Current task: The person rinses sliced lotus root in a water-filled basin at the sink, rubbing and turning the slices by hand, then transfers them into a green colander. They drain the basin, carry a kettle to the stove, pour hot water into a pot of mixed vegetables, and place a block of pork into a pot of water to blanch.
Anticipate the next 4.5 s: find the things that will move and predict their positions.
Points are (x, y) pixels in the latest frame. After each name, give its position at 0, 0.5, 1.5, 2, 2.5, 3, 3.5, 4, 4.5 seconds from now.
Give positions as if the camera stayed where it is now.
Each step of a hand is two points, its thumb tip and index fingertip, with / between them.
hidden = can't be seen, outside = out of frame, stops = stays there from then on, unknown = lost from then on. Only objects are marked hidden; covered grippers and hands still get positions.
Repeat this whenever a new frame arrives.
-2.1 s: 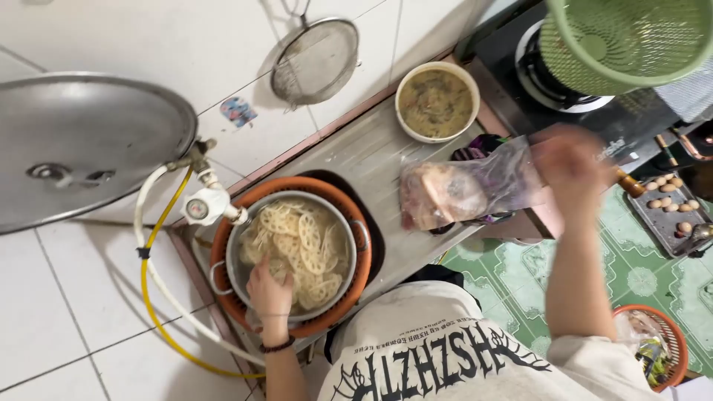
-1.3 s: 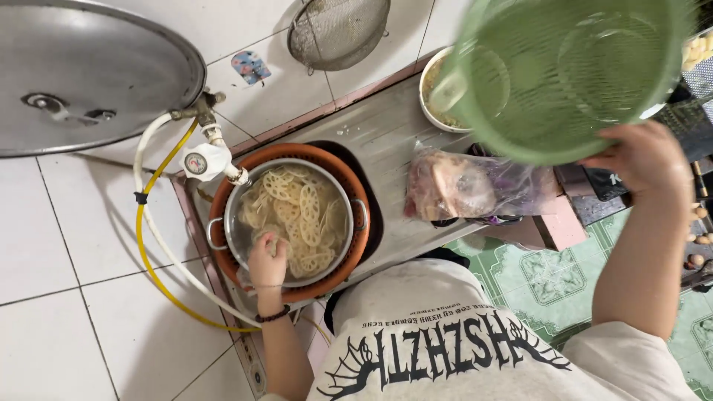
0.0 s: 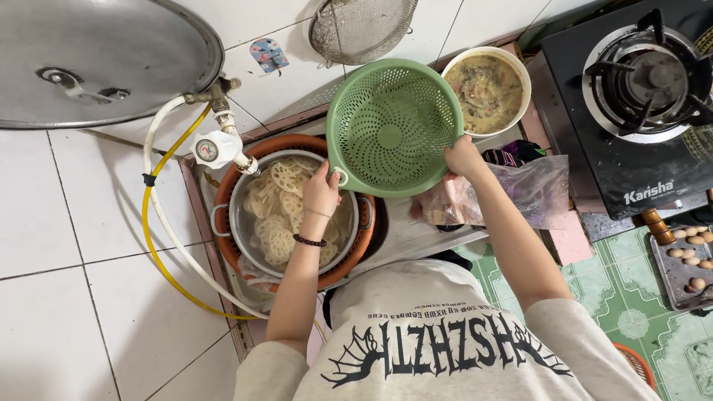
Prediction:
left hand: (338, 174)/(333, 158) (340, 173)/(332, 157) (333, 175)/(324, 161) (268, 206)/(256, 197) (274, 196)/(257, 181) (268, 208)/(260, 194) (289, 221)/(281, 191) (274, 222)/(276, 204) (281, 203)/(277, 183)
right hand: (448, 146)/(464, 145) (449, 147)/(452, 148) (439, 150)/(456, 136) (344, 244)/(341, 221) (290, 202)/(314, 200) (303, 216)/(312, 194) (291, 245)/(284, 202) (307, 248)/(301, 223) (328, 239)/(326, 228)

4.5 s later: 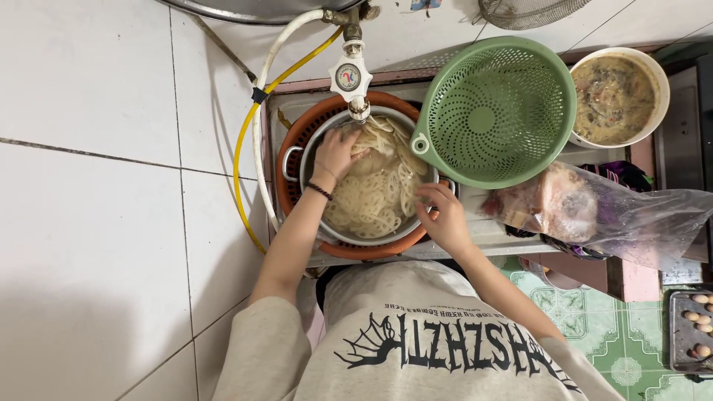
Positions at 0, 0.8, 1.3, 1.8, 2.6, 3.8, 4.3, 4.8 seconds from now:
bunch of lotus root slices: hidden hidden hidden hidden (373, 159) (387, 140) (410, 133) (455, 109)
left hand: (359, 153)/(360, 131) (348, 150)/(344, 143) (349, 141)/(344, 145) (354, 132)/(338, 122) (370, 164)/(355, 126) (377, 171)/(379, 137) (393, 170)/(404, 141) (429, 145)/(459, 105)
right hand: (420, 204)/(420, 192) (376, 163)/(377, 157) (373, 171)/(382, 168) (391, 160)/(416, 154) (384, 148)/(378, 154) (386, 165)/(412, 142) (401, 163)/(426, 141) (437, 141)/(471, 117)

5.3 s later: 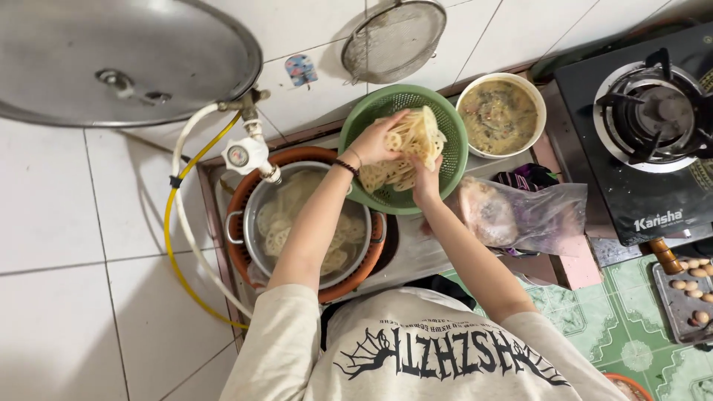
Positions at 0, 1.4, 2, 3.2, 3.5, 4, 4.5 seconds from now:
bunch of lotus root slices: (405, 145) (379, 155) stops
bunch of lotus root slices: hidden (303, 246) (310, 241) (309, 233) (309, 232) (311, 236) (315, 242)
left hand: (401, 158)/(412, 111) (282, 214)/(262, 204) (288, 212)/(281, 213) (286, 201)/(276, 189) (286, 190)/(281, 186) (299, 227)/(294, 205) (297, 224)/(288, 215)
right hand: (413, 156)/(431, 145) (326, 230)/(326, 211) (316, 220)/(333, 198) (325, 215)/(344, 201) (321, 188)/(332, 194) (319, 232)/(326, 211) (313, 236)/(329, 202)

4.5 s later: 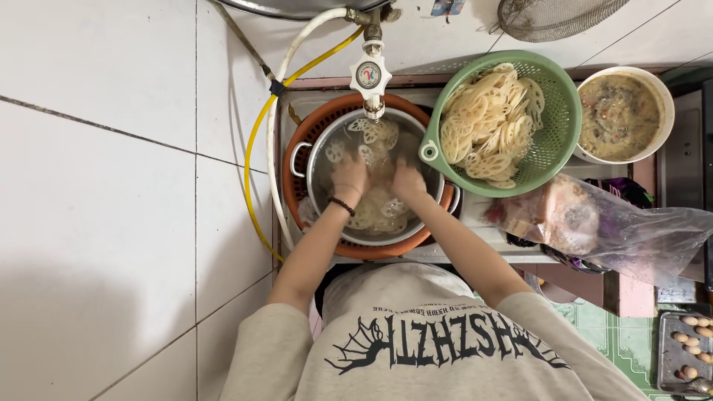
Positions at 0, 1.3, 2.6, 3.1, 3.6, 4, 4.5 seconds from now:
bunch of lotus root slices: (377, 189) (372, 179) (373, 174) (376, 178) (378, 179) (370, 167) (369, 171)
left hand: (362, 166)/(356, 154) (361, 157)/(358, 153) (362, 143)/(337, 126) (357, 147)/(343, 141) (381, 176)/(366, 144) (371, 169)/(372, 127) (371, 171)/(374, 138)
right hand: (380, 183)/(404, 154) (394, 173)/(386, 176) (395, 159)/(418, 163) (401, 146)/(385, 162) (377, 163)/(373, 165) (371, 153)/(371, 150) (371, 157)/(369, 154)

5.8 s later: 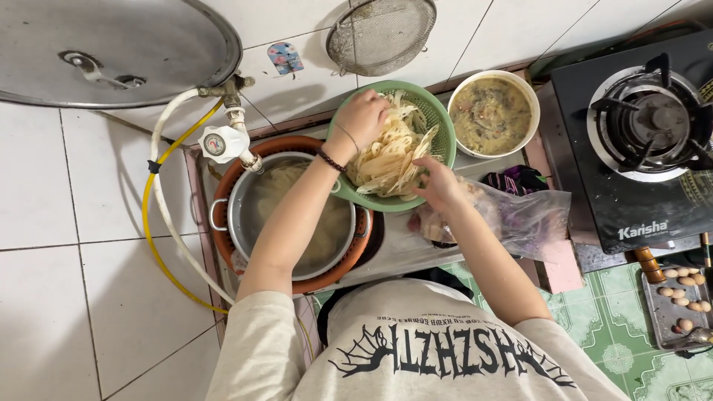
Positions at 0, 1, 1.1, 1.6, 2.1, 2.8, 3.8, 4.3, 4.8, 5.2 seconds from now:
green plastic colander: (392, 146) (392, 146) (392, 146) (392, 146) (392, 146) (378, 148) (321, 206) (287, 222) (296, 218) (288, 215)
bunch of lotus root slices: (384, 134) (384, 134) (384, 134) (384, 134) (384, 134) (384, 134) (308, 191) (283, 209) (294, 200) (284, 199)
bunch of lotus root slices: (394, 156) (379, 164) (379, 164) (379, 164) (379, 164) (379, 164) (323, 218) (284, 238) (289, 231) (280, 228)
left hand: (384, 116)/(386, 107) (325, 220)/(328, 202) (315, 217)/(317, 193) (277, 214)/(261, 203) (272, 217)/(261, 214) (339, 178)/(330, 178) (273, 256)/(273, 251) (258, 280)/(261, 273) (269, 274)/(271, 270) (263, 273)/(264, 270)
right hand: (417, 160)/(423, 158) (320, 248)/(314, 231) (317, 239)/(314, 218) (314, 212)/(322, 222) (297, 249)/(320, 225) (351, 289)/(345, 278) (373, 247)/(370, 242) (372, 255)/(366, 249) (380, 280)/(376, 268) (426, 278)/(423, 269)

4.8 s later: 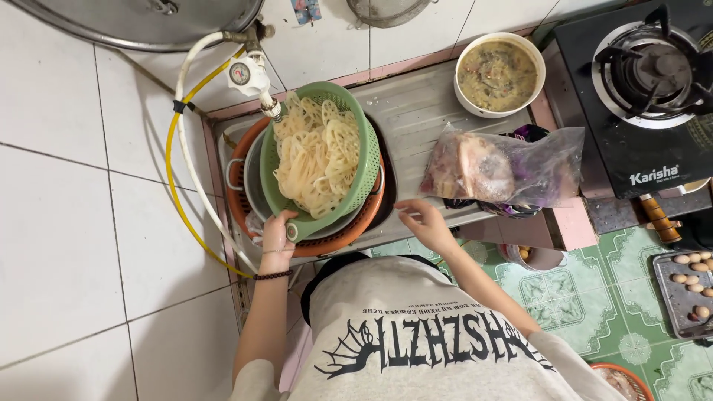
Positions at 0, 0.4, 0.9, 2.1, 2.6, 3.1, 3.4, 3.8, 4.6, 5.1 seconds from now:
green plastic colander: (319, 159) (310, 155) (315, 153) (298, 150) (299, 144) (361, 122) (398, 107) (407, 98) (400, 100) (400, 100)
purple and black floral cloth: (526, 139) (526, 139) (524, 150) (471, 101) (401, 101) (444, 92) hidden hidden hidden hidden
bunch of lotus root slices: (317, 138) (309, 136) (318, 135) (303, 135) (304, 127) (359, 103) (386, 83) (389, 80) (381, 87) (381, 87)
bunch of lotus root slices: (312, 169) (304, 165) (310, 163) (295, 162) (295, 154) (361, 135) (396, 116) (408, 107) stops
left hand: (291, 211)/(292, 209) (285, 209)/(287, 207) (286, 207)/(288, 204) (276, 204)/(277, 196) (274, 198)/(276, 193) (316, 171)/(316, 166) (348, 145)/(349, 143) (358, 124)/(343, 99) (313, 158)/(312, 149) (311, 164)/(312, 150)
right hand: (400, 215)/(396, 204) (444, 223)/(441, 215) (471, 201)/(526, 174) (480, 100)/(521, 87) (396, 143)/(419, 117) (433, 129)/(410, 122) (424, 126)/(414, 119) (459, 131)/(459, 126) (389, 185)/(384, 172) (338, 173)/(357, 170)

